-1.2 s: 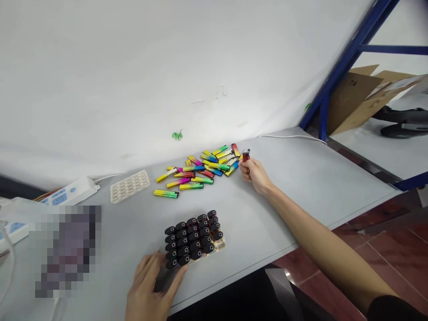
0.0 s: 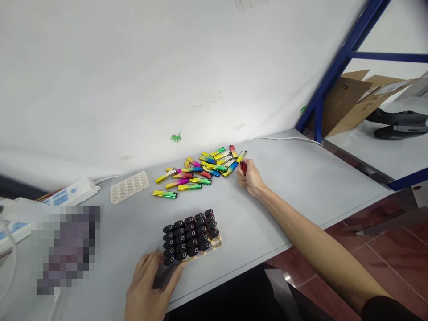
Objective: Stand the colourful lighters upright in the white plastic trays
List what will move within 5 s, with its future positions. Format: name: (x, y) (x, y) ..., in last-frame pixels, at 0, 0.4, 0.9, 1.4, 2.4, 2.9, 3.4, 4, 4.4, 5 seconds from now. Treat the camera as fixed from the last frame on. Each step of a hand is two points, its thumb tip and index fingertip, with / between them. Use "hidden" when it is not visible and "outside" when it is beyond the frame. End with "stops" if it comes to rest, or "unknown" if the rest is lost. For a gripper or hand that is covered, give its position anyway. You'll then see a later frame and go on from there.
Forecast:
white tray full of lighters: (191, 239) (193, 236) (196, 236) (200, 236) (151, 240) (125, 216) (119, 192) stops
white slotted plastic tray: (130, 187) (130, 187) (130, 187) (130, 187) (129, 189) (162, 185) (164, 187) (193, 215) (211, 207) (212, 210)
red and gold lighter: (243, 167) (239, 170) (230, 230) (218, 243) (175, 234) (149, 207) (141, 186) (138, 188) stops
green and gold lighter: (200, 182) (200, 182) (200, 182) (200, 182) (200, 182) (200, 182) (200, 182) (200, 182) (200, 182) (213, 177)
left hand: (180, 263)/(171, 256) (181, 263)/(172, 260) (182, 264)/(173, 265) (186, 261)/(166, 233) (141, 260)/(113, 229) (124, 232)/(83, 214) (121, 202)/(84, 189) (181, 232)/(187, 221) (216, 220)/(213, 215) (214, 220)/(214, 218)
right hand: (243, 155)/(245, 171) (240, 157)/(234, 170) (231, 231)/(232, 223) (216, 252)/(217, 241) (143, 190)/(144, 185) (188, 173)/(189, 175) (184, 189)/(181, 184) (211, 216)/(214, 214) (210, 182)/(211, 180) (215, 181)/(217, 175)

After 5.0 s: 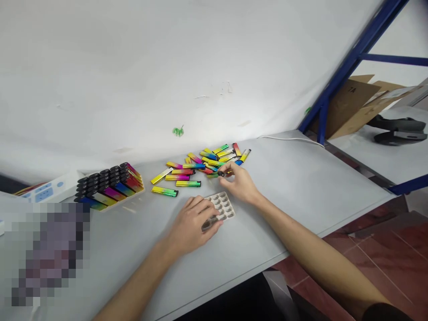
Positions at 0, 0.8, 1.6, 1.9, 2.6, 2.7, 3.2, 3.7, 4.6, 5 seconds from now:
green and gold lighter: (218, 174) (231, 167) (233, 173) (234, 173) (222, 177) (223, 177) (205, 194) (201, 202) stops
green and gold lighter: (213, 169) (213, 169) (213, 169) (213, 169) (213, 169) (213, 169) (213, 169) (213, 169) (232, 167) (235, 172)
left hand: (219, 221)/(218, 218) (215, 226)/(209, 198) (211, 228)/(200, 198) (203, 233)/(196, 205) (211, 230)/(205, 205) (213, 230)/(205, 203) (216, 237)/(205, 208) (216, 237)/(201, 213) stops
right hand: (220, 178)/(221, 173) (233, 158)/(222, 165) (231, 161)/(234, 180) (232, 162)/(236, 179) (221, 172)/(217, 183) (225, 169)/(220, 185) (206, 196)/(208, 188) (202, 203)/(203, 200) (232, 160)/(235, 164) (234, 158)/(236, 179)

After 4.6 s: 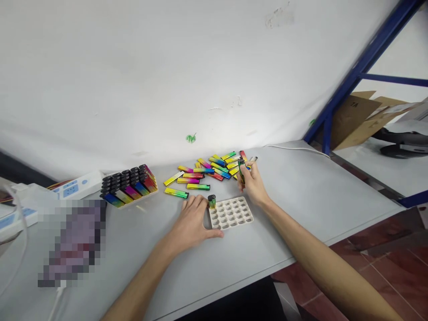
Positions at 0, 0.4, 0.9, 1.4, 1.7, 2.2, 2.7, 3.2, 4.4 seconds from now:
green and gold lighter: (241, 172) (244, 177) (244, 177) (236, 178) (224, 189) (219, 197) stops
right hand: (241, 165)/(244, 169) (243, 164)/(244, 183) (243, 165)/(244, 184) (239, 168)/(233, 179) (223, 187)/(226, 184) (220, 198)/(220, 191) (233, 175)/(228, 181) (246, 178)/(246, 173) (247, 165)/(249, 180)

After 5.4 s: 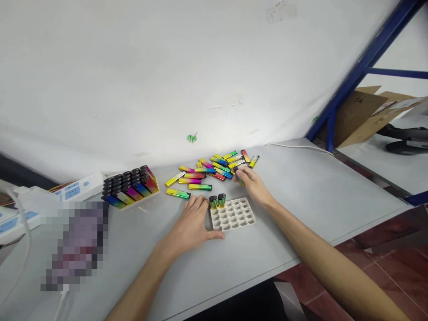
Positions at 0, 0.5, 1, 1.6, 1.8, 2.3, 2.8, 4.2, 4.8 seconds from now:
blue and gold lighter: (240, 173) (228, 191) (227, 195) stops
silver and gold lighter: (238, 168) (238, 168) (238, 168) (238, 168) (238, 168) (244, 176) (245, 170) (248, 174) (232, 187)
right hand: (237, 170)/(235, 176) (225, 191)/(227, 186) (227, 200)/(229, 194) (230, 190)/(228, 192) (241, 173)/(236, 168) (245, 178)/(245, 172) (243, 164)/(239, 173) (247, 165)/(250, 180) (231, 181)/(232, 179)

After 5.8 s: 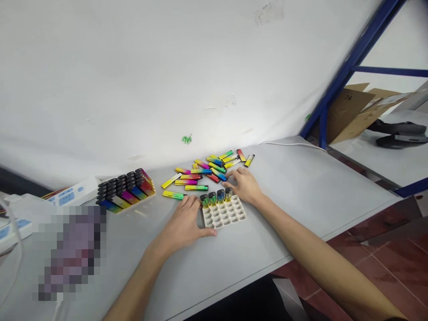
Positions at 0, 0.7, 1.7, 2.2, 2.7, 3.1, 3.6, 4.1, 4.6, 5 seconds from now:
blue and gold lighter: (219, 175) (242, 175) (245, 172) (244, 173) (232, 180) (232, 184) (234, 187) stops
silver and gold lighter: (249, 160) (249, 160) (249, 160) (249, 160) (249, 160) (249, 160) (249, 160) (249, 160) (253, 167) (241, 172)
right hand: (225, 183)/(227, 179) (236, 165)/(237, 172) (243, 163)/(244, 177) (242, 164)/(240, 177) (229, 181)/(231, 182) (229, 188)/(233, 186) (231, 195)/(233, 190) (252, 166)/(247, 160) (254, 172)/(252, 164) (238, 175)/(237, 171)

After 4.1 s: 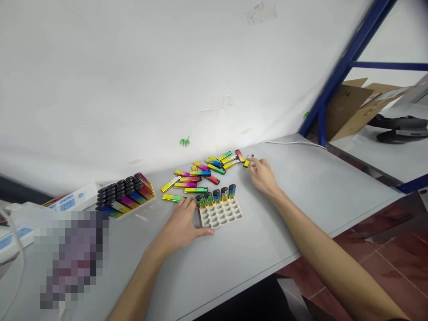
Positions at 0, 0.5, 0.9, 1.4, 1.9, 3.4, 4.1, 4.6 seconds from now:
white slotted plastic tray: (221, 212) (221, 212) (221, 213) (221, 213) (220, 212) (224, 215) (224, 221) (222, 229)
silver and gold lighter: (249, 161) (252, 168) (239, 173) (242, 172) (247, 173) (210, 213) (211, 214) (204, 220)
left hand: (215, 230)/(201, 214) (215, 230)/(202, 212) (215, 231)/(202, 212) (215, 230)/(201, 214) (215, 230)/(201, 214) (222, 238)/(207, 218) (224, 242)/(210, 223) (213, 257)/(205, 225)
right hand: (251, 167)/(246, 161) (253, 172)/(251, 165) (236, 176)/(236, 172) (241, 161)/(236, 176) (245, 164)/(249, 179) (214, 215)/(213, 205) (210, 216)/(213, 215) (221, 174)/(224, 180)

